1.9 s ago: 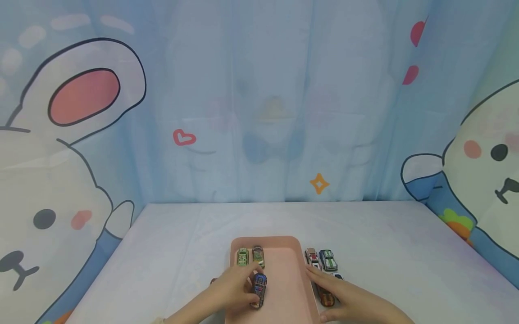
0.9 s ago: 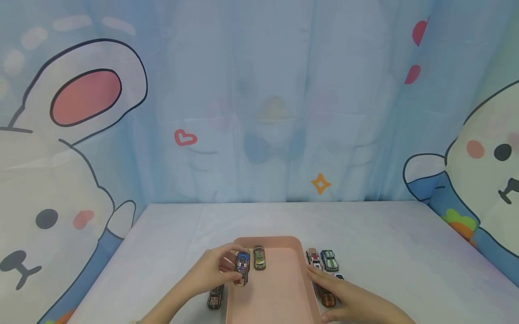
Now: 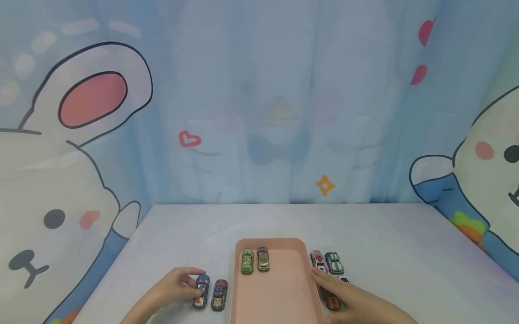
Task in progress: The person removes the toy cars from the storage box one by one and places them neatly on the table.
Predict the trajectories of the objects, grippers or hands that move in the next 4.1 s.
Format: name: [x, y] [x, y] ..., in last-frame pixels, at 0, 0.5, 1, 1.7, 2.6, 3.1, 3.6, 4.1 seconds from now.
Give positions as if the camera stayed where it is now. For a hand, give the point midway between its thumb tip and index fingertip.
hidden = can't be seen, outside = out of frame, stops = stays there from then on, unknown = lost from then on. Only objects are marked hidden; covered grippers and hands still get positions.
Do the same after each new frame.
bright green toy car: [247, 262] [247, 262] [247, 262] [247, 262] [249, 263] [246, 261] [240, 246] [219, 254]
left hand: [220, 279] [222, 280] [221, 282] [245, 248] [268, 258] [267, 256] [259, 240] [239, 246]

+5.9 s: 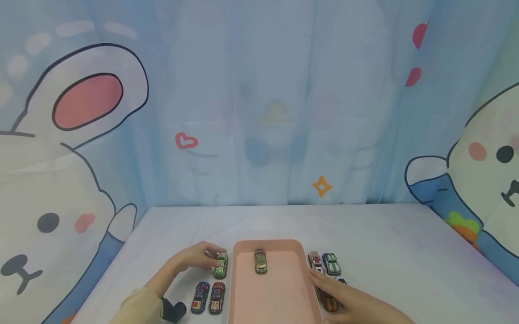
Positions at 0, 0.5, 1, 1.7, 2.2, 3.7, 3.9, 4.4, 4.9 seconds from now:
olive green toy car: [260, 261] [260, 261] [260, 261] [260, 261] [261, 262] [245, 238] [224, 236] [204, 255] [208, 261]
left hand: [239, 256] [238, 256] [238, 252] [274, 242] [276, 256] [263, 230] [242, 228] [222, 246] [225, 251]

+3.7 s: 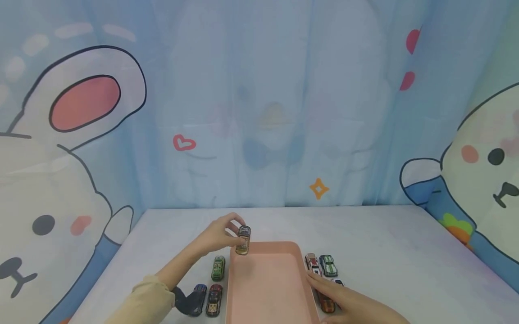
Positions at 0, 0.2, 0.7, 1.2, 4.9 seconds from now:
olive green toy car: [242, 239] [221, 238] [201, 257] [205, 263] [204, 265]
left hand: [260, 232] [239, 229] [220, 248] [222, 253] unknown

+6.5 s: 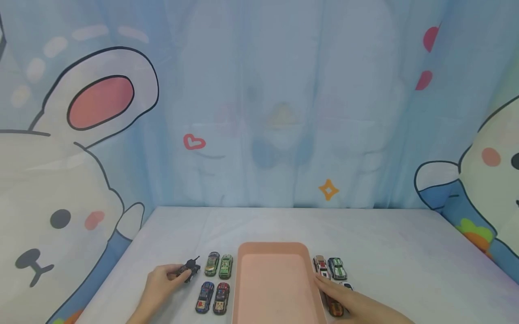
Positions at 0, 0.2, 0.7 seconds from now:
left hand: [205, 267] [207, 272] [206, 281]

